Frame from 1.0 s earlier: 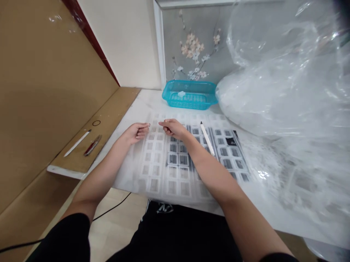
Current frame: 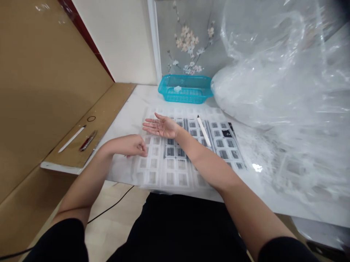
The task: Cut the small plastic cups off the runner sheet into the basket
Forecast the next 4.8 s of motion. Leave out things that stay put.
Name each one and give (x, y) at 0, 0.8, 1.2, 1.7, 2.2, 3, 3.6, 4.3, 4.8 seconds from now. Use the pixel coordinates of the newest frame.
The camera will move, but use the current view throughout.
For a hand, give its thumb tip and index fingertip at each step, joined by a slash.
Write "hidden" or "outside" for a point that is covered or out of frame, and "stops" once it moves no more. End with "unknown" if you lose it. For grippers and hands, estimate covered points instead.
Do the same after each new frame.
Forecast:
translucent plastic runner sheet: (155, 156) (152, 155) (151, 155) (155, 154) (155, 154) (160, 158) (162, 160) (157, 158) (158, 158)
thin clear plastic strip: hidden hidden (131, 138) (107, 93) (157, 124) hidden hidden hidden hidden
thin clear plastic strip: hidden hidden hidden hidden hidden hidden (163, 161) (137, 153) (143, 119)
right hand: (156, 114)/(147, 120) (151, 120)/(143, 126) (154, 117)/(144, 125) (163, 111)/(146, 123) (162, 112)/(147, 126) (168, 108)/(148, 126) (167, 106)/(148, 125) (158, 111)/(148, 125) (160, 112)/(155, 118)

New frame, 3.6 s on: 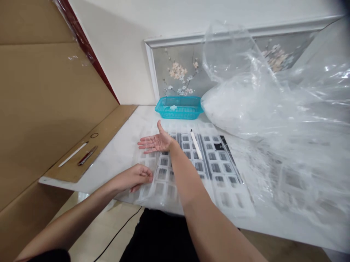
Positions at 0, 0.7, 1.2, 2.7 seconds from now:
thin clear plastic strip: (154, 174) (129, 166) (137, 133) (157, 138)
left hand: (154, 179)/(150, 181) (126, 161)/(125, 160) (134, 132)/(134, 132) (147, 130)/(139, 142)
right hand: (160, 122)/(142, 139) (152, 126)/(142, 139) (153, 127)/(148, 132) (168, 136)/(171, 139)

